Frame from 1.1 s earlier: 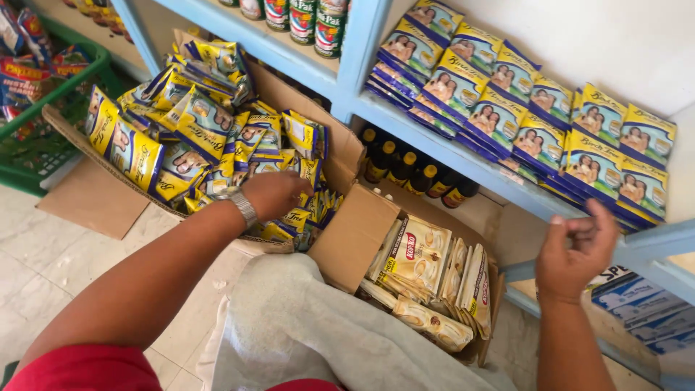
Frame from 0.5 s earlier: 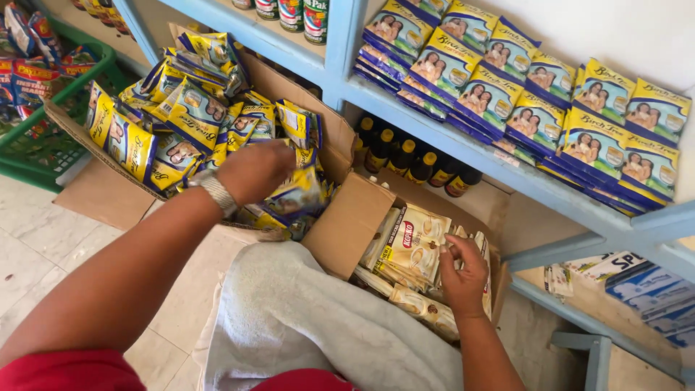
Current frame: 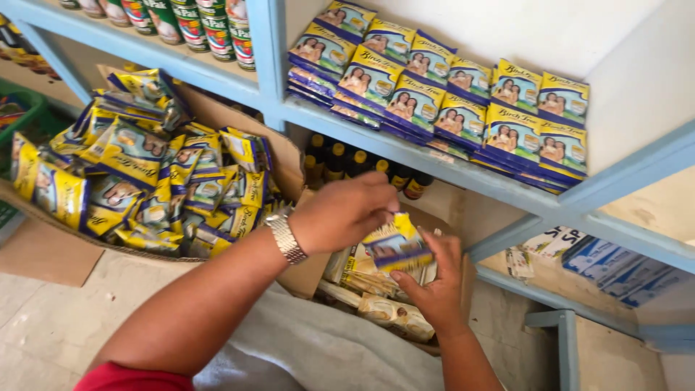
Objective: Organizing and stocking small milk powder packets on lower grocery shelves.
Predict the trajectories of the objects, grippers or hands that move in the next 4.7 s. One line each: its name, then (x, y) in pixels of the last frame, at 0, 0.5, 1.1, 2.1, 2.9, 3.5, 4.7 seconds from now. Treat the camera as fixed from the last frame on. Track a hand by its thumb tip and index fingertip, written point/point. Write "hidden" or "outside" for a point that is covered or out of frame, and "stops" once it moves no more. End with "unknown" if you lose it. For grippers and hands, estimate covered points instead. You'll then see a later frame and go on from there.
yellow and blue Birch Tree milk sachet strip: (397, 245) (398, 267) (391, 269) (434, 253) (423, 238) (415, 249) (402, 237)
left hand: (385, 219)/(388, 210) (410, 242)/(411, 235) (409, 234)/(407, 227) (423, 261)/(414, 250) (415, 238)/(419, 229) (418, 244)/(422, 239) (405, 218)/(409, 214)
right hand: (395, 269)/(423, 235) (398, 267)/(397, 254) (396, 260)/(390, 259) (471, 235)/(453, 230) (424, 254)/(423, 238) (424, 254)/(426, 238) (398, 266)/(393, 252)

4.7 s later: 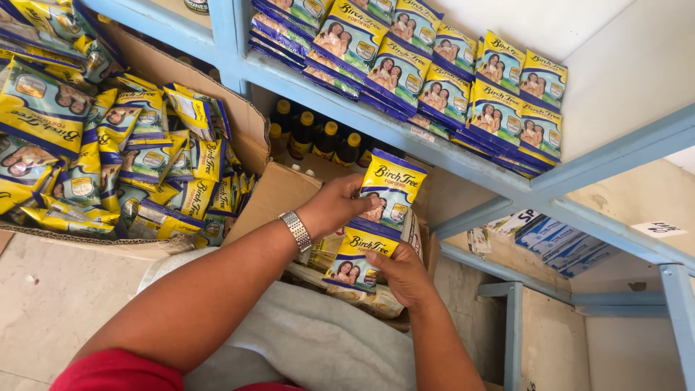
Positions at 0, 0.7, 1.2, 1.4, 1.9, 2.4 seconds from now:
yellow and blue Birch Tree milk sachet strip: (375, 224) (405, 235) (414, 232) (400, 239) (410, 232) (405, 229)
left hand: (379, 205)/(383, 199) (390, 238)/(387, 231) (395, 242)/(391, 238) (392, 235)/(384, 232) (396, 251)/(395, 235) (392, 244)/(393, 228)
right hand: (369, 254)/(363, 239) (421, 229)/(419, 213) (432, 226)/(430, 213) (412, 234)/(408, 220) (420, 229)/(417, 217) (401, 244)/(408, 219)

